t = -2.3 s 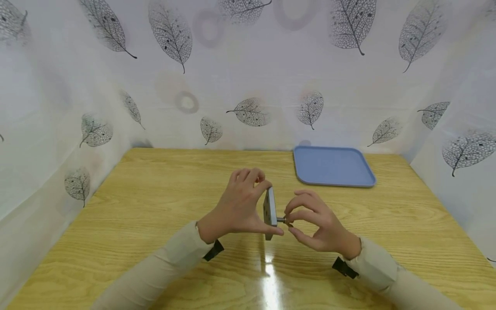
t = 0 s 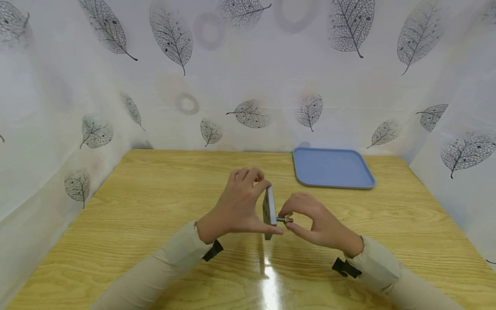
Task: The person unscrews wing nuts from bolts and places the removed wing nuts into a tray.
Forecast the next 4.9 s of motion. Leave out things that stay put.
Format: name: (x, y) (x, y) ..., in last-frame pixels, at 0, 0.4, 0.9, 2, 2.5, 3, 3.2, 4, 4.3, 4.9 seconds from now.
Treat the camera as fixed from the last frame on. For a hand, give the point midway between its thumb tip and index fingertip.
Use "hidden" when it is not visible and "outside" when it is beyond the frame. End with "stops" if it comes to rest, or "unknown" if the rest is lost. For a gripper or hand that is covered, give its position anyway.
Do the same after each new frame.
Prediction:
right hand: (281, 221) (282, 218) (285, 207) (285, 214) (283, 211) (283, 214) (285, 214) (288, 207) (285, 209) (284, 215)

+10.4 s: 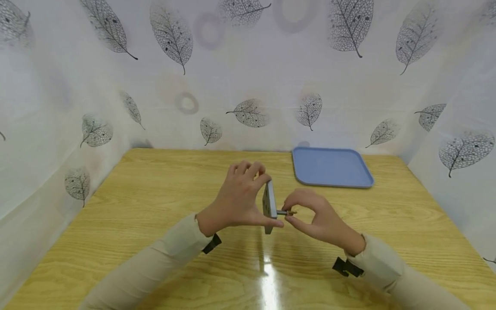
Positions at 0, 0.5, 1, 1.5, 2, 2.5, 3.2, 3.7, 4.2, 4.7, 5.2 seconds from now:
right hand: (283, 215) (284, 212) (282, 215) (285, 214) (286, 205) (282, 216) stops

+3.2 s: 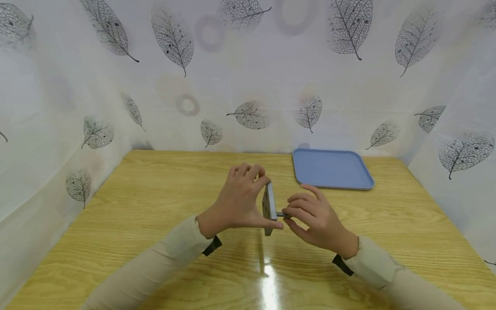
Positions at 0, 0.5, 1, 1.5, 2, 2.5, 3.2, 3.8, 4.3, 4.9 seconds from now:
right hand: (284, 217) (284, 215) (282, 217) (283, 215) (284, 216) (284, 212) (282, 217) (284, 219) (287, 227) (288, 228)

